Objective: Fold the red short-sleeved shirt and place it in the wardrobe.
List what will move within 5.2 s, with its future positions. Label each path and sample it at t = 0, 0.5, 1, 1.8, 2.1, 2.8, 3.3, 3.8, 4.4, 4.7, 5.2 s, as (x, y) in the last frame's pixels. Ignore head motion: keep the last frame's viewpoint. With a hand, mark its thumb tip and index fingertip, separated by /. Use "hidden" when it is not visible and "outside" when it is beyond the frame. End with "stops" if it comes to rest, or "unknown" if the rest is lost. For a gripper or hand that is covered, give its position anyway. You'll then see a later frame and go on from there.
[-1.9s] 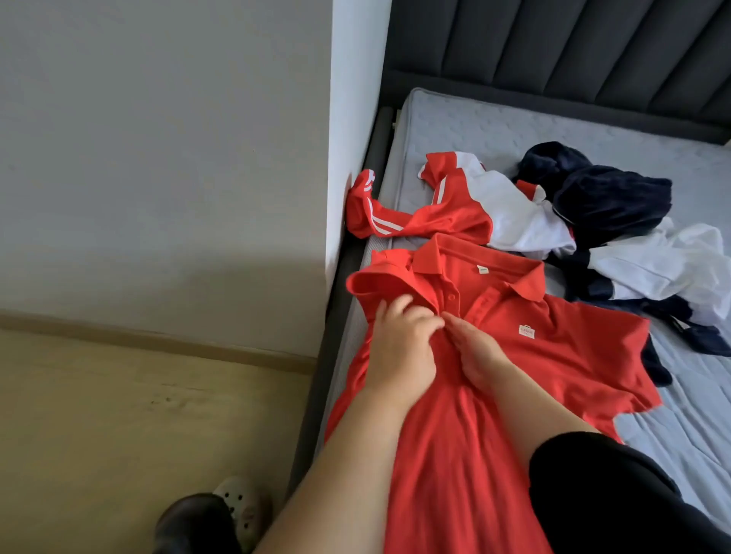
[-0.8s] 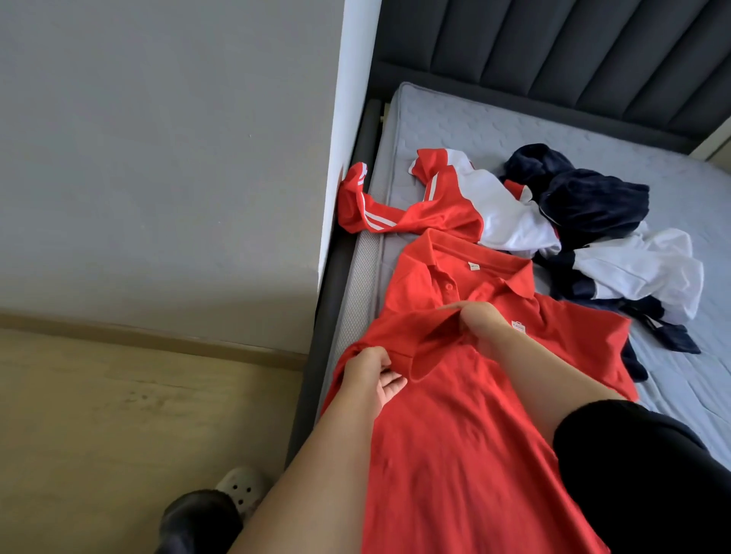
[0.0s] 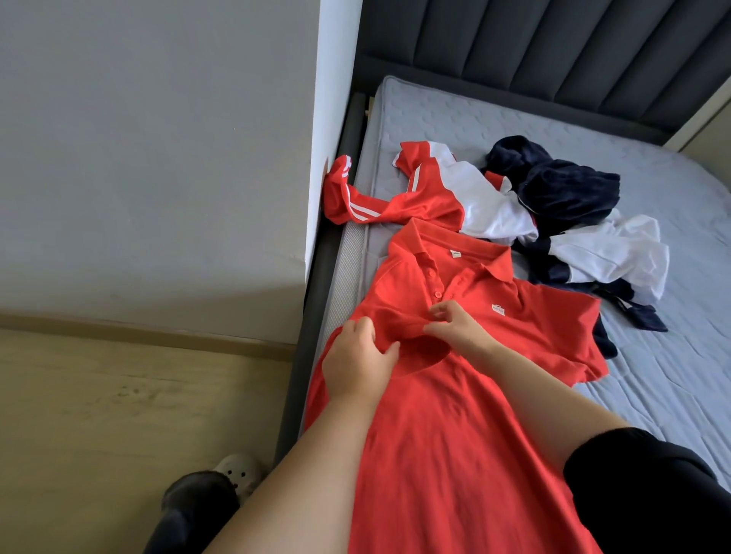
red short-sleeved polo shirt: (440, 394) (438, 403) (435, 407) (475, 437) (466, 434) (475, 434) (492, 431) (489, 439) (478, 417) (470, 403) (467, 402)
left hand: (395, 340)/(372, 341) (370, 370)/(368, 371) (388, 353)/(379, 320) (461, 397)/(460, 350) (453, 405)/(454, 357) (445, 372)/(451, 348) (499, 363)/(495, 377) (510, 391)/(512, 391) (490, 318)/(490, 294) (519, 303)/(501, 314) (506, 309)/(498, 313)
right hand: (419, 328)/(424, 312) (465, 344)/(455, 332) (433, 328)/(429, 300) (592, 367)/(593, 383) (598, 343)/(594, 346) (539, 395)/(534, 364) (540, 394)/(542, 377) (563, 397)/(565, 383) (543, 370)/(543, 380) (538, 374)/(531, 372) (542, 372)/(536, 373)

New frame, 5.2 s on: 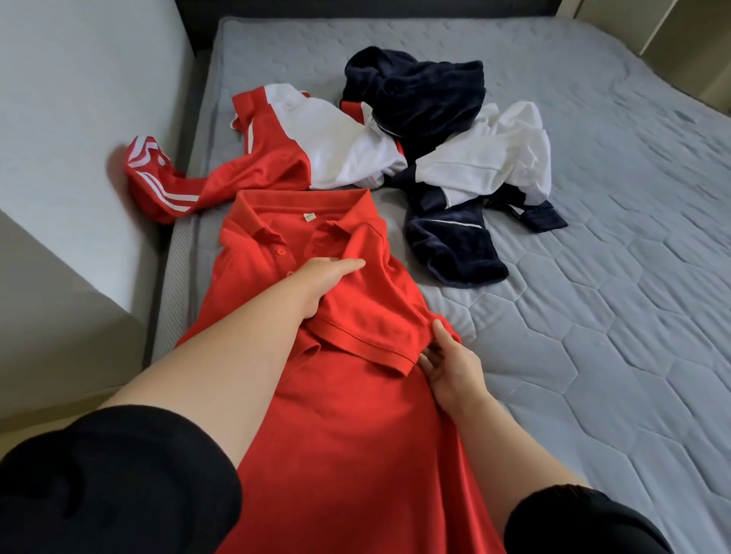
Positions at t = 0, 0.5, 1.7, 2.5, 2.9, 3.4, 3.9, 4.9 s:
red short-sleeved polo shirt: (348, 388) (346, 388) (316, 416) (337, 376) (339, 373) (312, 426) (333, 437) (332, 424)
left hand: (366, 267)/(362, 273) (366, 303)/(363, 304) (274, 344)/(275, 303) (274, 314)/(257, 275) (276, 318)/(262, 278) (190, 253)/(217, 274) (241, 337)/(241, 328) (199, 300)/(219, 311)
right hand: (427, 323)/(422, 327) (435, 323)/(425, 328) (349, 332)/(353, 296) (304, 215)/(314, 197) (307, 210)/(313, 200) (307, 276)/(308, 279) (390, 312)/(398, 332) (396, 272)/(386, 291)

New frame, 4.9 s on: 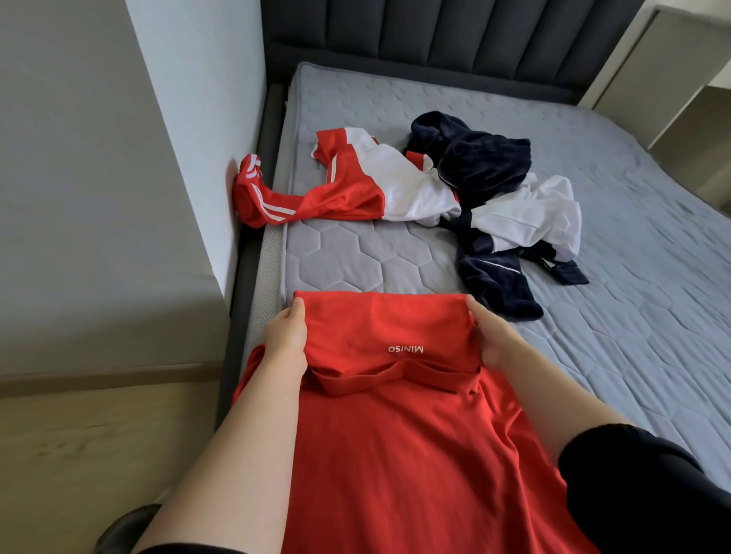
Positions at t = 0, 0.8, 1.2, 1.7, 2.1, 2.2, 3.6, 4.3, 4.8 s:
red short-sleeved polo shirt: (394, 417) (396, 444) (396, 439) (384, 422) (393, 423) (396, 420) (407, 500) (409, 494) (403, 489)
left hand: (297, 295)/(305, 308) (324, 335)/(325, 351) (325, 331)/(320, 303) (355, 334)/(338, 302) (346, 324)/(333, 291) (348, 326)/(334, 284) (301, 468)/(321, 442) (265, 369)/(260, 398) (260, 375)/(258, 400)
right hand: (458, 298)/(449, 312) (463, 343)/(458, 346) (468, 334)/(472, 311) (413, 330)/(421, 302) (451, 329)/(470, 306) (448, 328)/(456, 290) (509, 455)/(491, 437) (492, 351)/(510, 378) (502, 354)/(512, 375)

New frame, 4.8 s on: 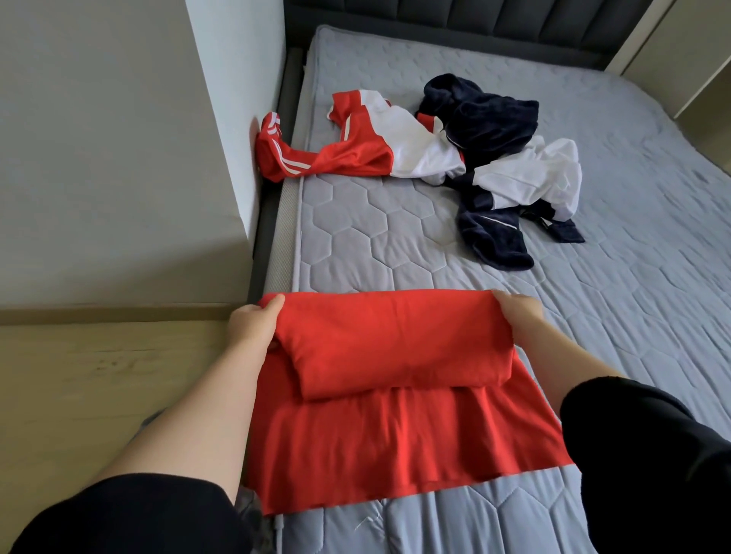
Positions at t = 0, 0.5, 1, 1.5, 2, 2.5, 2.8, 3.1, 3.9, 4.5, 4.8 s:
red short-sleeved polo shirt: (394, 394) (395, 395) (399, 392) (397, 386) (396, 382) (396, 383) (393, 385) (397, 380) (398, 396) (407, 384) (397, 390)
left hand: (278, 298)/(276, 318) (304, 311)/(293, 330) (308, 335)/(299, 336) (379, 376)/(376, 332) (387, 391)/(386, 341) (427, 461)/(441, 447) (437, 478)/(449, 457) (409, 414)/(412, 409) (350, 373)/(329, 373) (331, 310)/(335, 285) (330, 378)/(329, 358)
right hand: (489, 293)/(496, 310) (506, 314)/(509, 332) (518, 322)/(512, 337) (526, 352)/(524, 365) (550, 356)/(537, 372) (549, 417)/(550, 435) (548, 419)/(561, 404) (526, 410)/(540, 381) (469, 363)/(474, 361) (488, 307)/(490, 292) (480, 349)/(484, 335)

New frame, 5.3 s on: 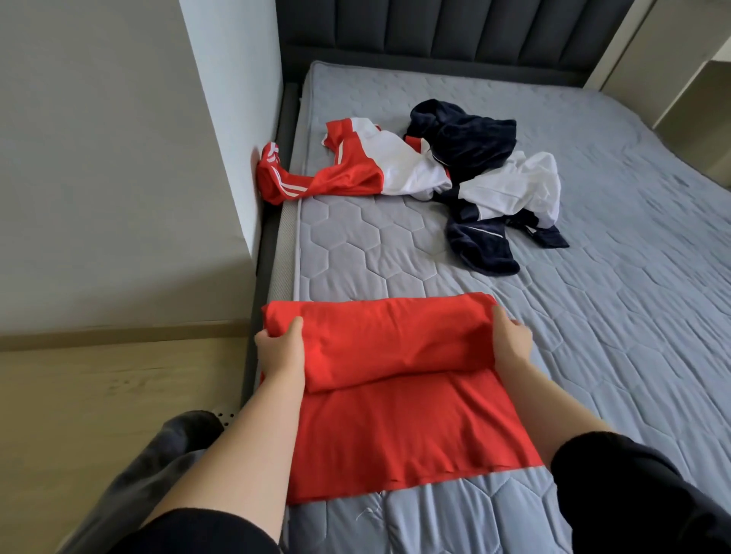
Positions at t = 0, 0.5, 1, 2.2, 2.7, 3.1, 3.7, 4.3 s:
red short-sleeved polo shirt: (396, 391) (396, 391) (391, 393) (399, 339) (396, 382) (391, 385) (393, 390) (386, 390)
left hand: (296, 318)/(276, 331) (264, 321)/(265, 337) (373, 346)/(370, 311) (311, 283)/(322, 266) (294, 399)/(309, 385) (290, 362)/(291, 347) (389, 388)/(382, 346) (384, 393)/(377, 352)
right hand: (496, 307)/(492, 329) (500, 304)/(497, 316) (399, 329)/(401, 301) (462, 280)/(462, 270) (487, 426)/(471, 393) (460, 382)/(461, 375) (413, 388)/(416, 349) (502, 354)/(497, 380)

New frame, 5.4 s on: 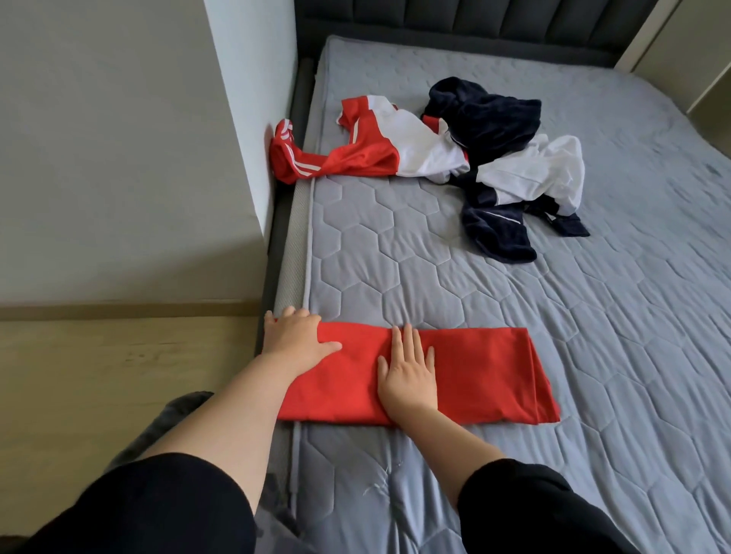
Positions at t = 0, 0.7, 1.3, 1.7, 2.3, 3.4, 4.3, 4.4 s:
red short-sleeved polo shirt: (400, 375) (407, 373) (395, 368) (356, 356) (389, 359) (399, 349) (391, 359) (391, 359)
left hand: (342, 343)/(318, 317) (319, 337)/(302, 339) (297, 344)/(290, 333) (285, 310)/(282, 297) (343, 338)/(352, 321) (399, 374)/(384, 327) (397, 408)/(389, 343) (393, 410)/(387, 344)
right hand: (382, 353)/(399, 323) (381, 354)/(398, 323) (405, 333)/(400, 335) (360, 312)/(332, 324) (465, 316)/(411, 333) (444, 291)/(441, 298) (442, 345)/(447, 354) (434, 343)/(452, 350)

